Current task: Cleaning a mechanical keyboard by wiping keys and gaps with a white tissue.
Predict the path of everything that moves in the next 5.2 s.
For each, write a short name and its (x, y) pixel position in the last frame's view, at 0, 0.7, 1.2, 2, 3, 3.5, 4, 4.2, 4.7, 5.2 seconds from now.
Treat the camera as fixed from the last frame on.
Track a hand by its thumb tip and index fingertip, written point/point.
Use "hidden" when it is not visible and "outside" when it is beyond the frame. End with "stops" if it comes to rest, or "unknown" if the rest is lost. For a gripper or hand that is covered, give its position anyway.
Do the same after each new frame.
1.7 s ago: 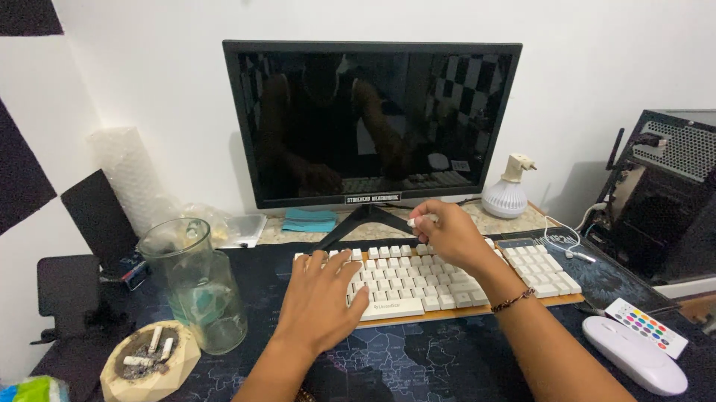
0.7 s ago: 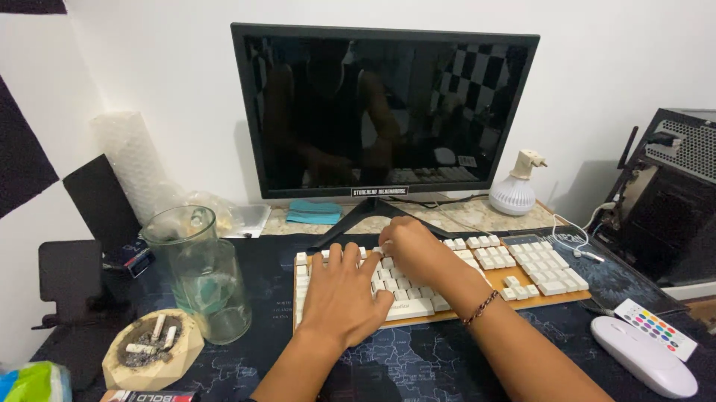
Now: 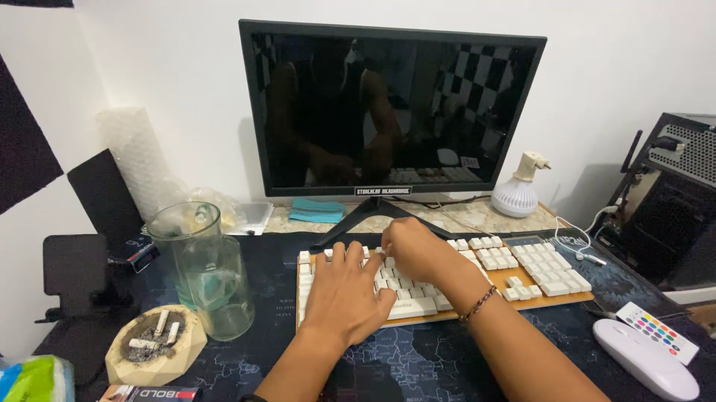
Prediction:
white tissue: (380, 251) (380, 251) (420, 218) (411, 246) (397, 246) stops
right hand: (393, 253)/(388, 251) (392, 252)/(387, 250) (419, 217)/(417, 215) (418, 243)/(413, 244) (399, 248)/(396, 243) (401, 247)/(400, 243) stops

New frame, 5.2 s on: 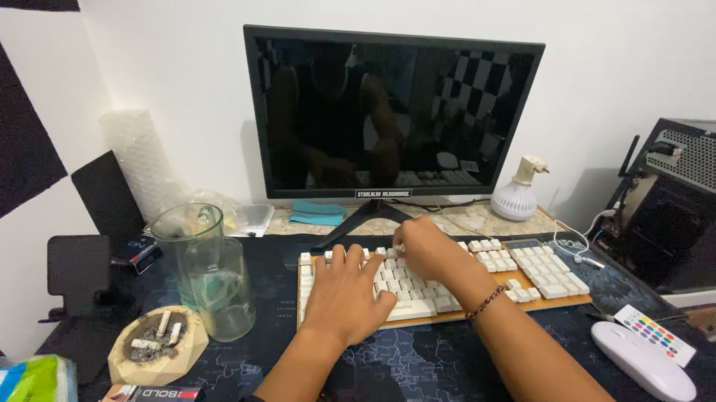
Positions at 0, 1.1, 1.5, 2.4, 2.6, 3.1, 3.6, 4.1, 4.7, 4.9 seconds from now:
white tissue: (398, 249) (396, 247) (396, 250) (396, 247) (396, 247) (396, 248) (396, 247) (394, 248) (406, 230) (450, 212)
left hand: (387, 294)/(373, 260) (385, 293)/(373, 261) (385, 294)/(372, 261) (385, 294)/(373, 259) (386, 293)/(375, 258) (386, 294)/(375, 258) (387, 293)/(374, 258) (385, 294)/(374, 258) (384, 296)/(372, 258) (374, 291)/(363, 248)
right hand: (403, 254)/(398, 248) (407, 250)/(400, 246) (409, 253)/(399, 247) (412, 251)/(398, 244) (411, 250)/(398, 245) (408, 251)/(398, 245) (410, 251)/(399, 246) (409, 248)/(399, 244) (412, 235)/(404, 223) (445, 213)/(448, 209)

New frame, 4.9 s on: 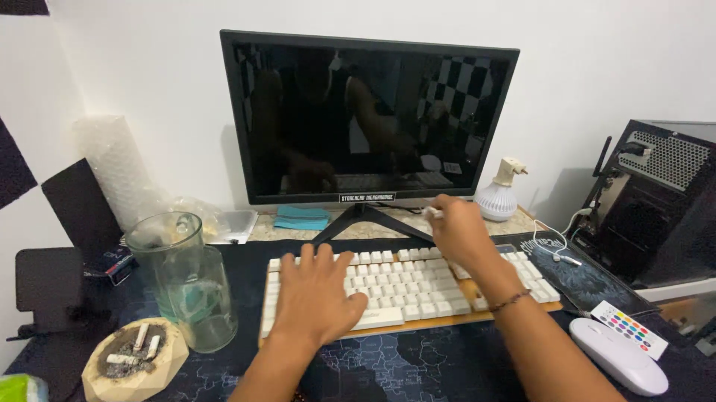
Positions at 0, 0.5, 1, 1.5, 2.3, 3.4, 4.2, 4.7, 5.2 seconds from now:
white tissue: (432, 213) (422, 242) (417, 249) (421, 237) (407, 248) (405, 239) (410, 247) (423, 244) (422, 247)
white and orange mechanical keyboard: (411, 289) (397, 296) (395, 290) stops
left hand: (357, 295)/(346, 251) (387, 288)/(381, 259) (414, 283)/(399, 254) (414, 251)/(406, 240) (405, 246)/(399, 250) (400, 236)/(402, 236) (405, 235)/(404, 243) (405, 231)/(402, 232) (404, 269)/(398, 256)
right hand: (427, 214)/(431, 211) (420, 244)/(418, 239) (416, 257)/(412, 244) (411, 244)/(405, 249) (410, 245)/(406, 251) (410, 240)/(408, 242) (408, 238)/(406, 238) (417, 224)/(410, 233) (420, 250)/(414, 245)

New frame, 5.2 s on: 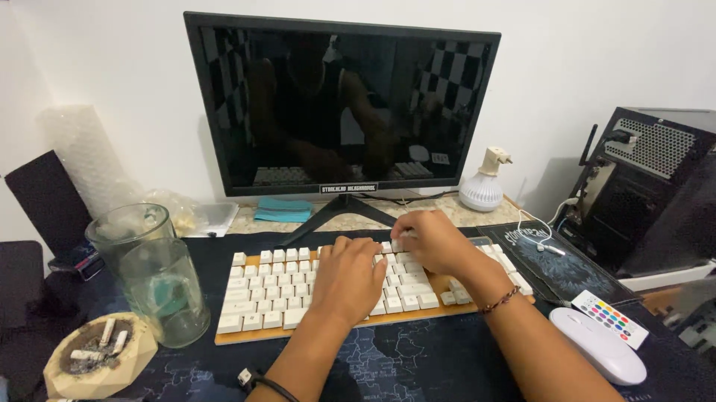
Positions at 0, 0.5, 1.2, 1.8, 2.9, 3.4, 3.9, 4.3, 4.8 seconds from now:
white tissue: (403, 238) (389, 241) (392, 243) (392, 233) (382, 242) (378, 240) (376, 244) (420, 197) (483, 211)
left hand: (384, 261)/(378, 247) (388, 265)/(378, 251) (388, 267)/(380, 252) (388, 267)/(379, 254) (381, 269)/(370, 257) (382, 270)/(371, 256) (381, 272)/(370, 263) (396, 277)/(372, 248) (426, 321)/(396, 258)
right hand: (400, 241)/(395, 236) (391, 245)/(383, 228) (393, 245)/(387, 231) (392, 238)/(388, 225) (380, 243)/(375, 232) (382, 242)/(376, 231) (385, 253)/(376, 237) (415, 199)/(420, 190) (476, 211)/(479, 203)

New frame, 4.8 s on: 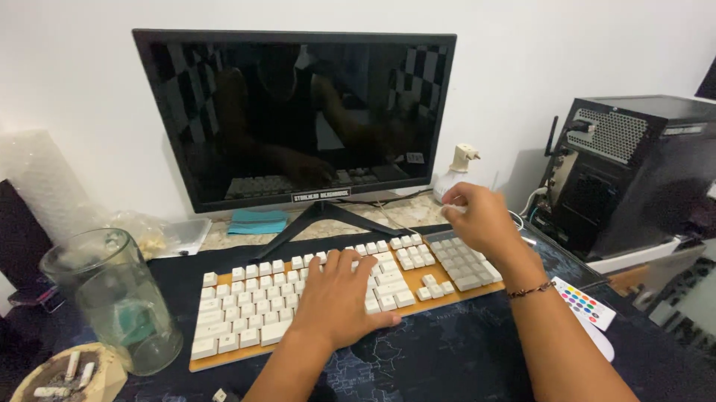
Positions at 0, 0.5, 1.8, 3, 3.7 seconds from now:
white tissue: (452, 209) (418, 239) (406, 250) (403, 257) (415, 257)
left hand: (400, 322)/(369, 261) (386, 321)/(380, 263) (396, 326)/(394, 271) stops
right hand: (445, 210)/(448, 201) (417, 244)/(410, 235) (411, 253)/(402, 240) (411, 257)/(404, 253) (416, 259)/(416, 254)

